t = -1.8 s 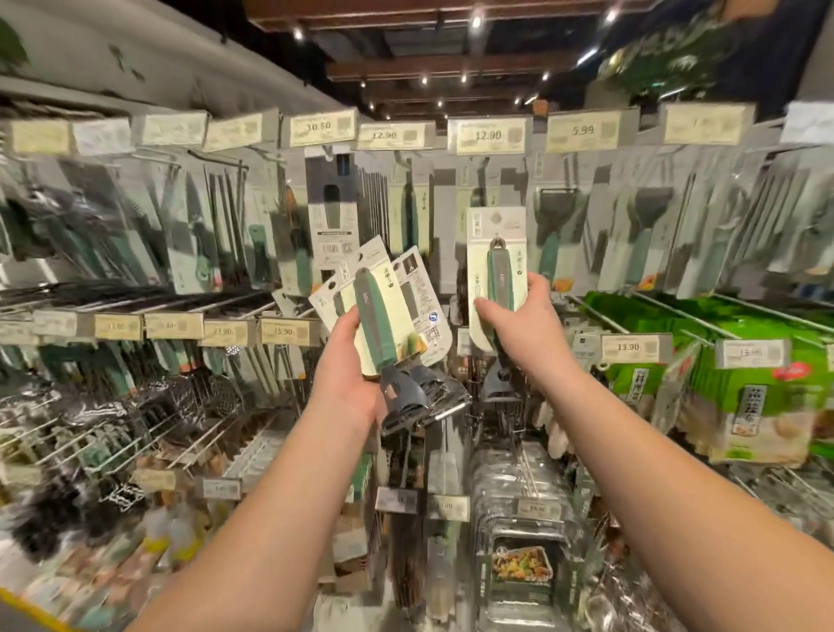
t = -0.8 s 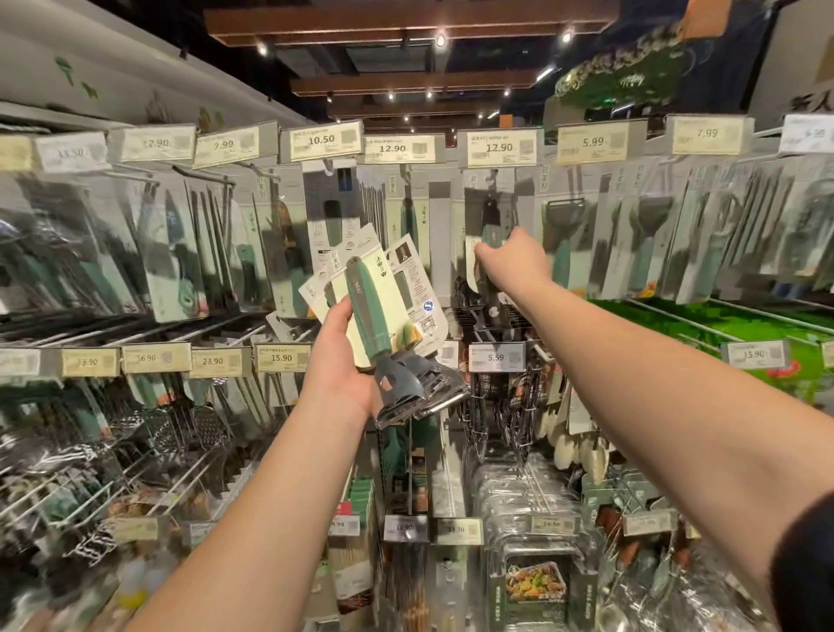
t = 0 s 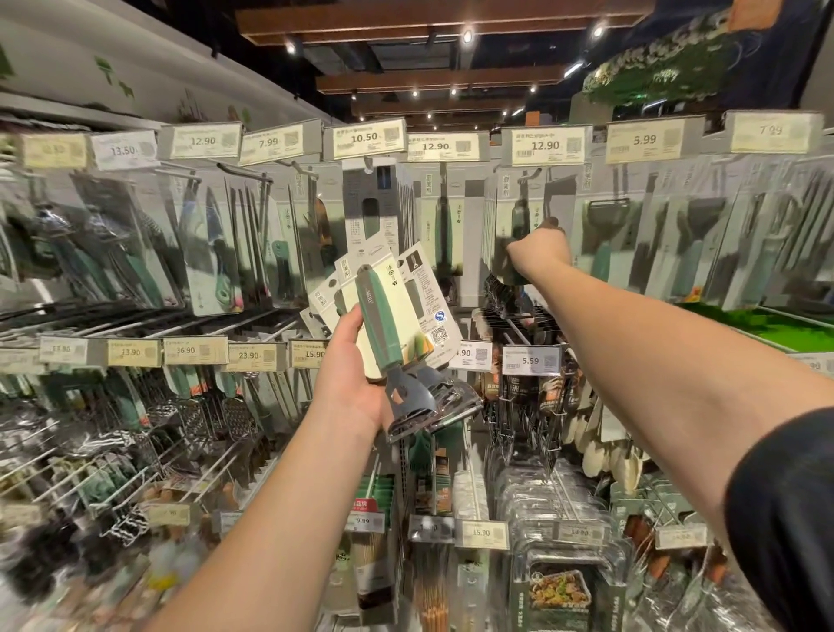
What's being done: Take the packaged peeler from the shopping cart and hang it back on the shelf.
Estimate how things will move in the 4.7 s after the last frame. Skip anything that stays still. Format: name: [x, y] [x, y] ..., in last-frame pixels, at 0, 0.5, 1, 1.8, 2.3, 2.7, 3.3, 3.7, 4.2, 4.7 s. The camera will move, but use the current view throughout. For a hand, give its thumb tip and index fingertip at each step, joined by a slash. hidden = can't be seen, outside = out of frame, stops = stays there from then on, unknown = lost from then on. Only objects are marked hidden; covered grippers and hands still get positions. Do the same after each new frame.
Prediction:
green-handled peeler on card: [429, 310] [419, 316] [421, 333] [455, 311] [469, 285] [456, 234] [443, 231] stops
green-handled peeler on card: [382, 326] [372, 331] [377, 348] [347, 334] [334, 325] [335, 314] [312, 319] [306, 322] [296, 325] [302, 328]
left hand: [384, 304]/[403, 323] [375, 302]/[395, 318] [376, 319]/[402, 334] [341, 306]/[370, 317] [330, 298]/[354, 313] [332, 290]/[347, 306] [308, 294]/[323, 310] [310, 301]/[321, 320] [294, 298]/[322, 314] [301, 304]/[325, 316]
right hand: [521, 247]/[531, 257] [513, 245]/[536, 251] [423, 297]/[412, 331] [450, 298]/[433, 297] [468, 245]/[460, 269] [419, 224]/[476, 213] [409, 225]/[468, 199] [417, 234]/[459, 244] [416, 237]/[469, 210] [416, 233]/[462, 212]

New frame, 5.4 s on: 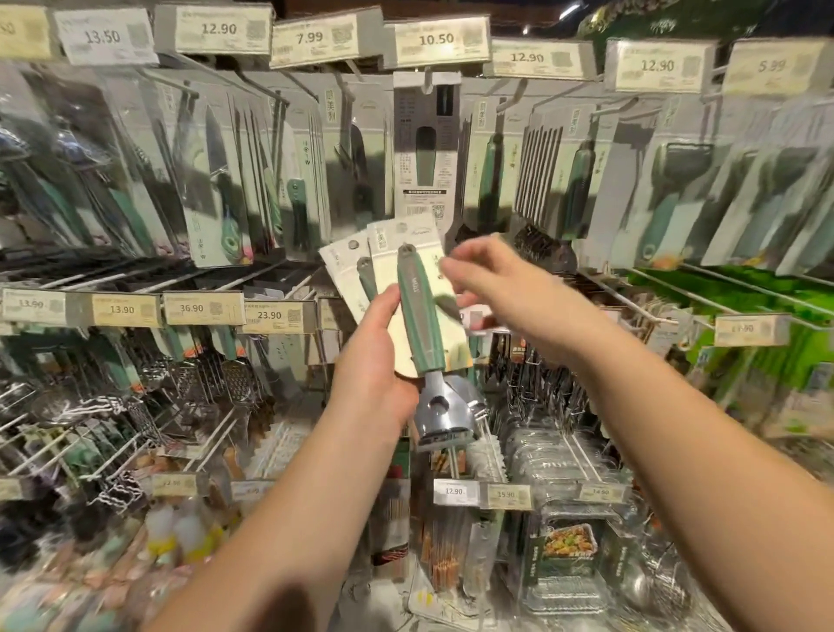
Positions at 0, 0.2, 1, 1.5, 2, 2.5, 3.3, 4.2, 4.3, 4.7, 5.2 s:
green-handled peeler on card: [422, 319] [459, 340] [525, 361] [592, 290] [630, 204] [614, 197] [584, 184] stops
green-handled peeler on card: [364, 280] [410, 306] [473, 363] [482, 311] [516, 294] [499, 294] [486, 295] [474, 309] [472, 315] [464, 339] [476, 343]
left hand: [411, 285]/[431, 296] [448, 314]/[459, 328] [485, 329]/[480, 341] [488, 273]/[489, 284] [517, 257]/[521, 275] [501, 259]/[499, 280] [485, 260]/[487, 282] [475, 274]/[485, 290] [474, 281]/[481, 295] [471, 313]/[467, 316] [473, 325]/[470, 324]
right hand: [432, 261]/[442, 252] [438, 343]/[466, 283] [512, 374]/[533, 326] [571, 282]/[616, 255] [610, 202]/[658, 181] [597, 188]/[641, 168] [569, 188]/[597, 182] [570, 209]/[633, 189] [564, 230]/[596, 216] [466, 379]/[478, 334] [449, 362]/[471, 349]

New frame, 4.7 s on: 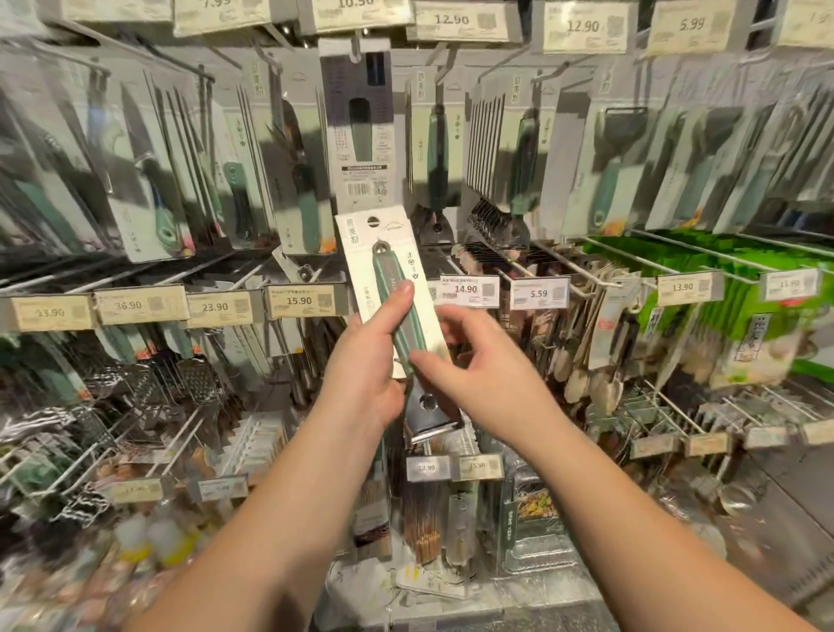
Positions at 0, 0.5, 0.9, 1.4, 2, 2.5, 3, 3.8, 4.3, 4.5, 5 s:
green-handled peeler on card: [400, 313] [413, 315] [425, 299] [463, 181] [456, 158] [443, 152] [438, 153] [447, 114] hidden hidden hidden
green-handled peeler on card: hidden hidden [382, 317] [362, 306] [354, 299] [343, 296] [342, 295] [433, 256] [463, 162] [461, 159] [453, 158]
left hand: [415, 288]/[415, 292] [417, 300]/[418, 300] [403, 308]/[402, 296] [367, 280]/[369, 272] [360, 271]/[358, 263] [347, 272]/[352, 264] [346, 272]/[346, 263] [442, 243]/[441, 237] [470, 176]/[428, 165] [460, 183]/[428, 163] [466, 188]/[439, 165]
right hand: [412, 354]/[425, 308] [396, 338]/[420, 324] [412, 322]/[428, 309] [450, 201]/[481, 179] [451, 172]/[488, 152] [435, 175]/[458, 195] [429, 179]/[452, 200] [452, 266]/[452, 284] [480, 171]/[477, 188] [478, 166]/[481, 186] [470, 169]/[466, 184]

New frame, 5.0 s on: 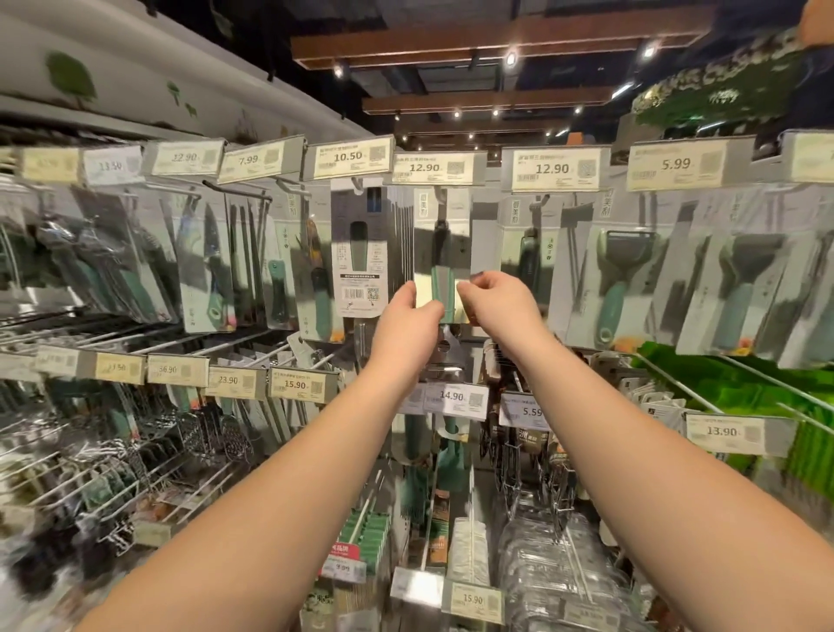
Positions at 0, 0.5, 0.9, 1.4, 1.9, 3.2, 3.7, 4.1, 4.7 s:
left hand: [441, 302]/[429, 275] [438, 300]/[411, 276] [446, 312]/[422, 285] [238, 566]/[244, 548] outside outside outside outside outside
right hand: [462, 280]/[460, 293] [466, 287]/[464, 292] [465, 295]/[481, 287] [327, 527]/[322, 513] outside outside outside outside outside

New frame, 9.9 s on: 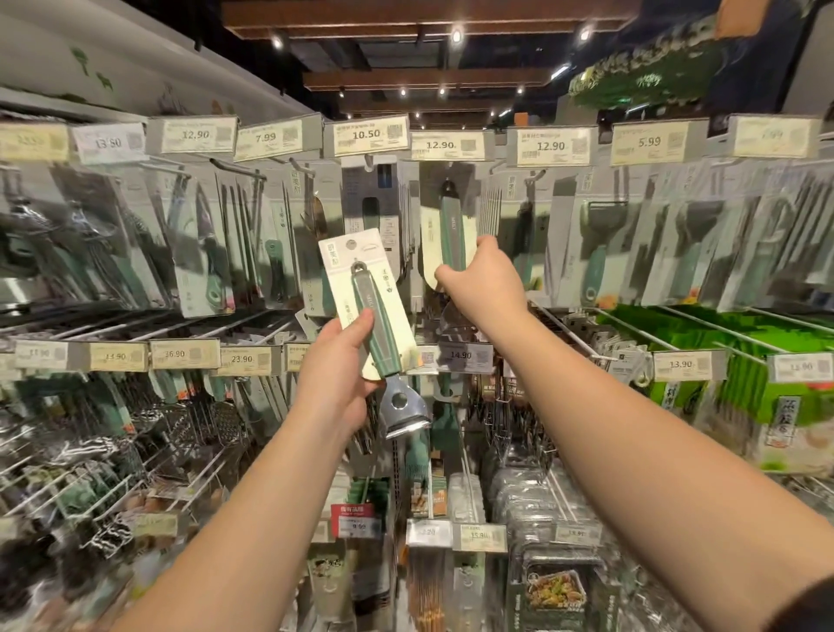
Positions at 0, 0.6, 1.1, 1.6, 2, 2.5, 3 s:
green-handled peeler on card: [377, 326] [372, 327] [407, 344] [518, 298] [540, 260] [534, 249] [528, 244]
left hand: [372, 313]/[380, 307] [368, 316]/[375, 310] [405, 335]/[409, 329] [519, 285]/[514, 288] [544, 253]/[513, 252] [533, 248]/[504, 245] [528, 255]/[498, 238]
right hand: [444, 265]/[474, 245] [442, 267]/[469, 253] [460, 321]/[476, 311] [517, 306]/[537, 289] [537, 267]/[563, 247] [529, 260]/[547, 249] [520, 261]/[547, 247]

